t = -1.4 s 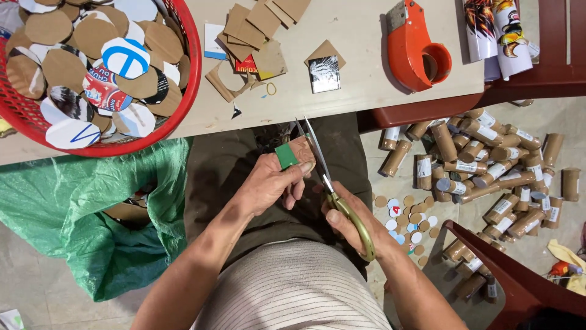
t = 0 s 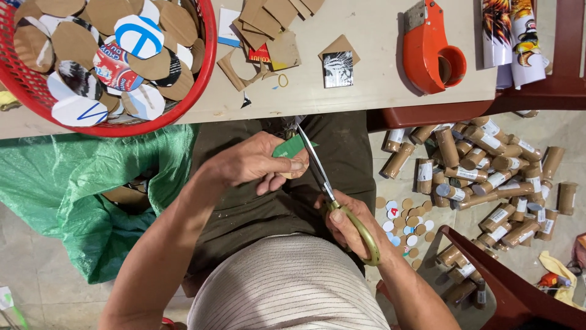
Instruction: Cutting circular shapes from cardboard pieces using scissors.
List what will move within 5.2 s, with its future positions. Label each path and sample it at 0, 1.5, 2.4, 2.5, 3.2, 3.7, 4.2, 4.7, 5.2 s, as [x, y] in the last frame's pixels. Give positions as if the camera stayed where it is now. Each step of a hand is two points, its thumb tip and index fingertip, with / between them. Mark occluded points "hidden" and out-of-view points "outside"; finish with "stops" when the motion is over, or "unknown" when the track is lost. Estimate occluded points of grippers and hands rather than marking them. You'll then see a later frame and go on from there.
gold-handled scissors: [330, 194] [336, 199] [327, 186] [334, 187] [353, 180] [339, 178] [323, 187] [321, 191] [323, 193]
green and brown printed cardboard piece: [292, 156] [297, 168] [236, 107] [149, 46] [89, 4] stops
plain brown cardboard piece: [280, 10] [280, 10] [280, 10] [280, 10] [270, 31] [262, 47] [283, 152] [287, 158] [287, 158]
left hand: [300, 162]/[293, 172] [301, 169]/[303, 181] [199, 113]/[204, 123] [125, 60]/[137, 64] [288, 42]/[276, 11] [267, 68]/[246, 21] [288, 161]/[279, 132] [285, 159]/[288, 150] [285, 159]/[291, 149]
right hand: [333, 212]/[317, 211] [340, 221]/[322, 208] [326, 202]/[314, 194] [336, 204]/[318, 194] [353, 192]/[334, 184] [333, 192]/[320, 181] [311, 218]/[312, 183] [315, 225]/[310, 186] [324, 212]/[310, 200]

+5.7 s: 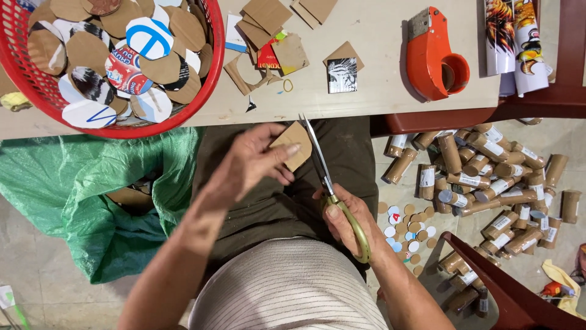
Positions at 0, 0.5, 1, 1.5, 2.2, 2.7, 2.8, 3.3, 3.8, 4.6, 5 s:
gold-handled scissors: [330, 192] [332, 194] [332, 199] [333, 194] [333, 197] [333, 197] [331, 196] [331, 196] [330, 195] [333, 206] [342, 197]
plain brown cardboard piece: [293, 147] [297, 161] [288, 150] [298, 159] [295, 154] [297, 158] [293, 156] [286, 148] [296, 154] [287, 158] [139, 46]
left hand: [296, 151]/[299, 143] [304, 165]/[305, 173] [289, 157]/[287, 164] [307, 161]/[307, 171] [305, 154]/[307, 161] [303, 160]/[304, 171] [299, 161]/[295, 173] [293, 156]/[295, 156] [296, 162]/[299, 170] [283, 161]/[283, 173] [148, 79]/[156, 67]
right hand: [327, 206]/[316, 200] [338, 215]/[318, 199] [332, 216]/[320, 213] [329, 225]/[327, 206] [328, 213]/[319, 210] [335, 214]/[319, 207] [332, 216]/[318, 210] [331, 223]/[321, 202] [331, 226]/[319, 199] [330, 221]/[322, 220] [348, 209]/[328, 205]

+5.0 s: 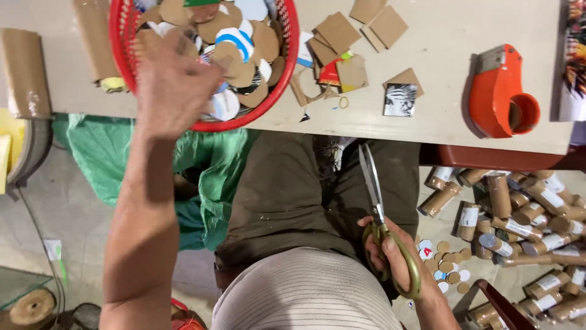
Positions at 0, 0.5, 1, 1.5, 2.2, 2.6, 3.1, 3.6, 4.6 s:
gold-handled scissors: [380, 221] [393, 219] [390, 209] [363, 209] [370, 207] [368, 206] [369, 213] stops
tan cardboard piece with yellow edge: [352, 72] [352, 72] [366, 80] [357, 161] [355, 160] [355, 164] [348, 164] [349, 172] [356, 156]
left hand: [225, 87]/[233, 78] [359, 84]/[350, 48] [339, 99]/[347, 62] [325, 159]/[312, 137] [338, 158]/[344, 159] [342, 162]/[351, 163] [338, 157]/[343, 164] [341, 162]/[344, 169] [351, 168]/[352, 181]
right hand: [386, 235]/[363, 226] [398, 229]/[371, 221] [388, 218]/[367, 210] [354, 234]/[353, 214] [361, 235]/[353, 203] [361, 223]/[355, 219] [366, 224]/[353, 223] [369, 236]/[359, 218] [364, 230]/[363, 226]

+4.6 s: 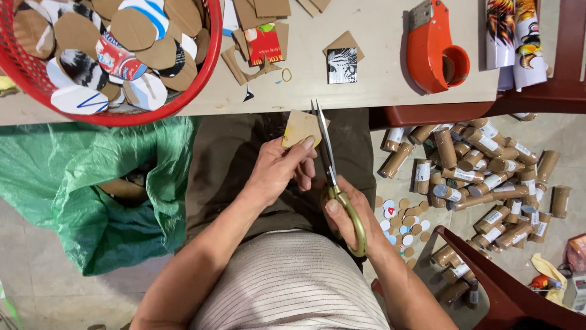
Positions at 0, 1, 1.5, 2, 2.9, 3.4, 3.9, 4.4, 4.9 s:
tan cardboard piece with yellow edge: [304, 130] [300, 137] [304, 147] [293, 142] [297, 147] [299, 160] [292, 158] [266, 117] [140, 35]
left hand: [307, 144]/[310, 157] [300, 151]/[298, 163] [310, 153]/[306, 169] [294, 153]/[284, 167] [308, 154]/[307, 159] [306, 160]/[303, 174] [299, 160]/[292, 170] [265, 124]/[269, 123] [284, 41]/[271, 8]
right hand: [328, 204]/[328, 200] [337, 203]/[319, 201] [340, 202]/[319, 198] [333, 206]/[317, 208] [331, 207]/[317, 202] [334, 221]/[317, 193] [334, 225]/[317, 200] [342, 200]/[325, 199] [345, 204]/[325, 189]

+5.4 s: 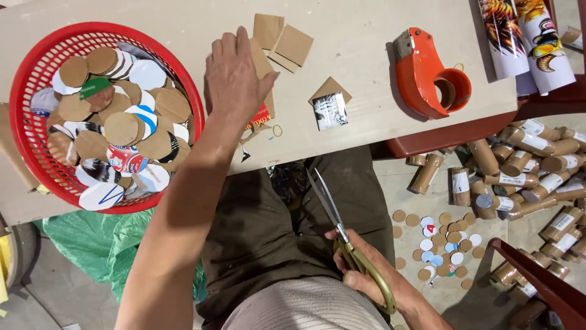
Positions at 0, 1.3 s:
gold-handled scissors: [343, 238] [320, 246]
brown corrugated cardboard square: [256, 60] [279, 204]
left hand: [273, 78]/[241, 33] [278, 199]/[274, 191]
right hand: [348, 272]/[329, 238] [317, 268]/[310, 253]

